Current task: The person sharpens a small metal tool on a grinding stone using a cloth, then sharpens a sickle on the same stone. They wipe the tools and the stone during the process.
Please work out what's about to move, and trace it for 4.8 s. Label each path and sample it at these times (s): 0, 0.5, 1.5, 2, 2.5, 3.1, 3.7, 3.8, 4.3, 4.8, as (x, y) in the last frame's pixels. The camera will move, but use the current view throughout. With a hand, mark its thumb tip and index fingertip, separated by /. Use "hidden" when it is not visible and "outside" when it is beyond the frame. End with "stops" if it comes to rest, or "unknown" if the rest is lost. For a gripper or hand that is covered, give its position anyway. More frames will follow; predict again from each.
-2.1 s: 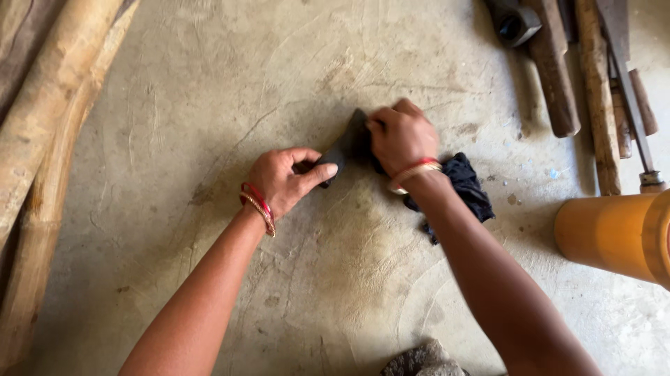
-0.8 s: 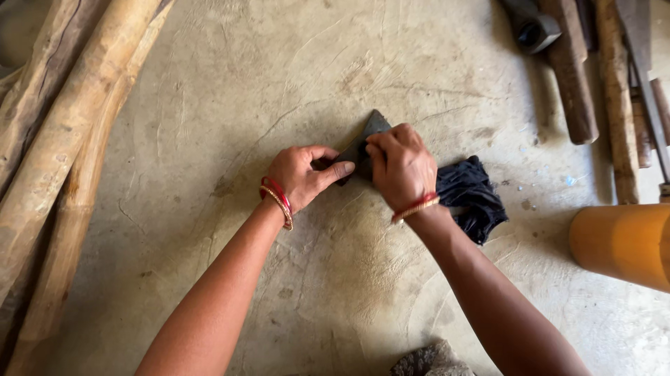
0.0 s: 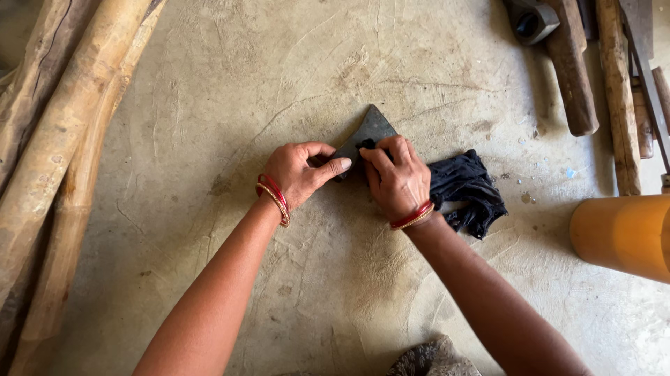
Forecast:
black cloth rag: (461, 189) (480, 190) (479, 185) (473, 186) (477, 184) (477, 184) (473, 183) (477, 182) (469, 177) (427, 162)
right hand: (368, 161)/(364, 151) (398, 150)/(402, 144) (401, 150)/(402, 142) (370, 157)/(370, 147) (389, 152)/(389, 142) (387, 152)/(389, 142) (375, 124)/(376, 120) (384, 111)/(385, 106) (370, 108)/(369, 102) (449, 108)/(435, 107)

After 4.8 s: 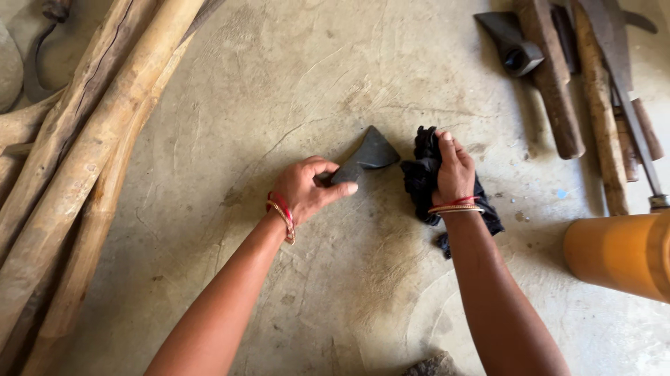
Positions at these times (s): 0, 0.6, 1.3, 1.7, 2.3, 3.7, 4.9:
small dark metal axe head: (362, 158) (367, 161) (364, 172) (364, 177) (347, 162) (358, 152) (359, 147)
black cloth rag: (428, 183) (427, 178) (422, 180) (422, 179) (424, 179) (451, 209) (450, 210)
left hand: (355, 190)/(338, 179) (352, 199)/(342, 181) (356, 202)/(340, 164) (360, 207)/(349, 171) (350, 187)/(331, 154) (359, 169)/(347, 137) (359, 119)/(359, 128)
right hand: (447, 133)/(434, 132) (444, 131)/(430, 131) (442, 131)/(428, 132) (441, 131)/(428, 131) (441, 133)/(428, 134) (388, 141)/(391, 135) (377, 128)/(379, 123)

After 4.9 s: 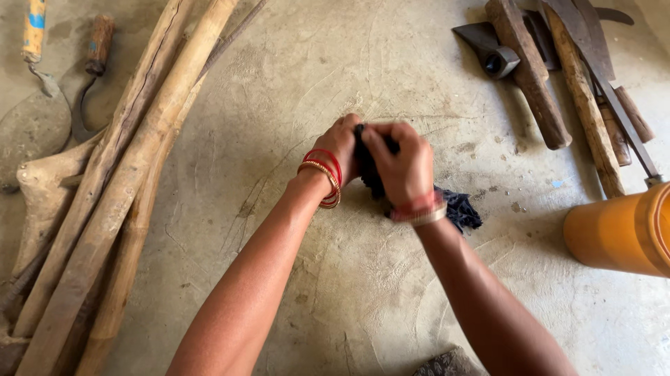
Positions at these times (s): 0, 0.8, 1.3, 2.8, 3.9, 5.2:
small dark metal axe head: (358, 155) (359, 141) (354, 163) (341, 154) (346, 161) (331, 166)
black cloth rag: (440, 201) (437, 206) (417, 215) (367, 215) (384, 212) (357, 218)
left hand: (355, 130)/(357, 138) (364, 159)/(352, 129) (359, 179)/(356, 149) (344, 160)/(340, 143) (347, 175)/(327, 150) (304, 175)/(306, 183)
right hand: (368, 134)/(370, 130) (382, 156)/(383, 149) (375, 158)/(355, 156) (347, 159)/(348, 146) (392, 157)/(389, 151) (360, 173)/(359, 162)

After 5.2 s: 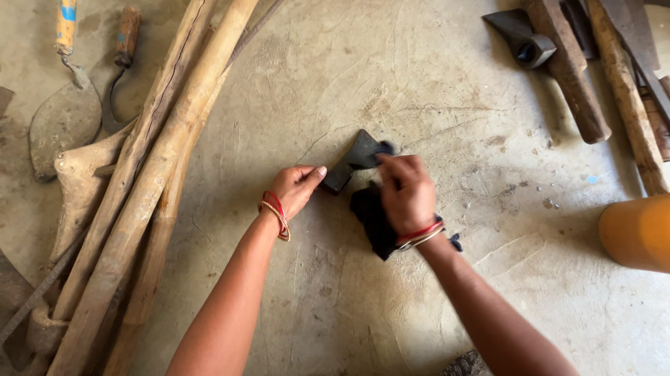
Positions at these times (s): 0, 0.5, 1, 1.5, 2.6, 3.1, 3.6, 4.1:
black cloth rag: (377, 214) (396, 225) (404, 227) (406, 227) (379, 233) (380, 225) (389, 223) (376, 237)
left hand: (323, 169)/(325, 177) (321, 179)/(326, 186) (329, 184)/(336, 181) (329, 182)/(341, 180) (330, 183)/(339, 180) (337, 185)/(340, 186) (317, 158)/(325, 161) (327, 165)/(326, 183)
right hand: (381, 168)/(380, 157) (332, 164)/(335, 161) (335, 173)/(340, 166) (334, 184)/(339, 172) (359, 171)/(357, 160) (354, 148)/(357, 139) (399, 164)/(398, 162) (344, 192)/(342, 182)

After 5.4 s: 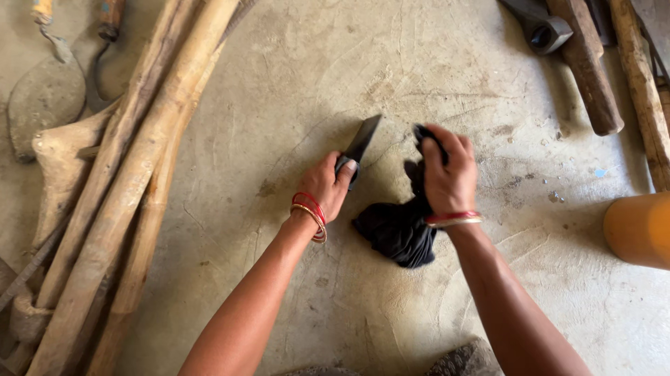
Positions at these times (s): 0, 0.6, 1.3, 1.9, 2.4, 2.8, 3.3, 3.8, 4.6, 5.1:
small dark metal axe head: (358, 147) (362, 145) (377, 169) (363, 168) (377, 165) (372, 173) (376, 170) (371, 168) stops
black cloth rag: (403, 225) (395, 223) (453, 219) (450, 210) (470, 219) (464, 221) (466, 214) (465, 214) (441, 225) (440, 218)
left hand: (353, 162)/(343, 160) (356, 161)/(349, 149) (368, 189)/(358, 163) (375, 176)/(353, 170) (376, 175)/(352, 168) (375, 180)/(352, 173) (376, 176)/(351, 169) (376, 173)/(350, 170) stops
right hand: (427, 141)/(428, 129) (365, 169)/(353, 156) (472, 149)/(481, 141) (383, 161)/(383, 150) (406, 175)/(411, 169) (392, 169)/(394, 157) (410, 158)/(406, 146) (402, 150)/(403, 140) (404, 150)/(403, 135) (394, 140)/(392, 131)

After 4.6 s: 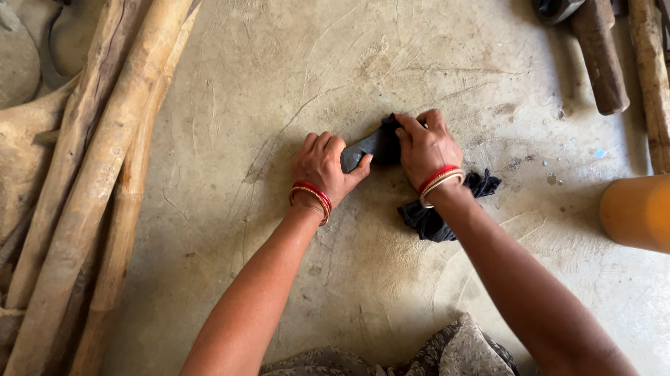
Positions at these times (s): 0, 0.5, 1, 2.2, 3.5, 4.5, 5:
small dark metal axe head: (363, 149) (361, 150) (363, 149) (371, 144) (362, 147) (369, 133) (344, 126)
black cloth rag: (434, 211) (434, 204) (445, 203) (448, 193) (383, 133) (448, 110) (397, 104)
left hand: (367, 157)/(340, 154) (365, 156)/(341, 154) (368, 156)/(341, 155) (370, 156)/(339, 157) (362, 165)/(344, 156) (370, 148)/(342, 152) (325, 134)/(362, 153)
right hand: (398, 132)/(398, 117) (388, 122)/(386, 112) (392, 126)/(391, 118) (448, 131)/(439, 118) (373, 148)/(373, 132) (462, 89)/(452, 88) (389, 99)/(393, 85)

